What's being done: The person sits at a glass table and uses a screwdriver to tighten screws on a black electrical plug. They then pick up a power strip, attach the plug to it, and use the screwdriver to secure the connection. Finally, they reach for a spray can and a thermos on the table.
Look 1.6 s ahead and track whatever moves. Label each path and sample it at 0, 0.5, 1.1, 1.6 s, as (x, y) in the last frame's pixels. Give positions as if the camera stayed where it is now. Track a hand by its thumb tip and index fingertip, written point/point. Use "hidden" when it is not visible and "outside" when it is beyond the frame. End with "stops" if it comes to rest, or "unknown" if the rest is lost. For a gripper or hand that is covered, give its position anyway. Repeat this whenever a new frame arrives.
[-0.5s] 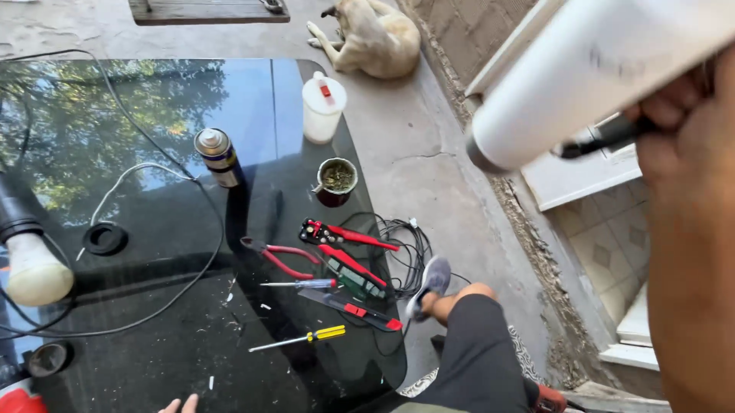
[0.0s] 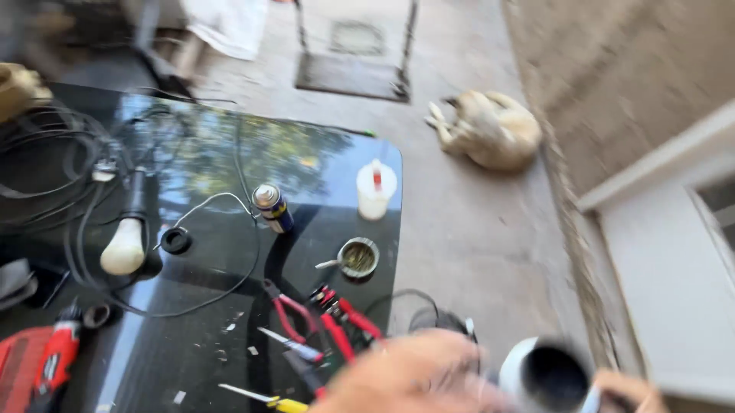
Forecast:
white thermos with black top and handle: (544, 381) outside (684, 241) (523, 122)
left hand: (488, 391)/(465, 385) outside outside/(695, 159) (553, 21)/(507, 45)
right hand: (600, 381)/(592, 386) (694, 356)/(707, 352) (662, 233)/(677, 242) (528, 143)/(543, 151)

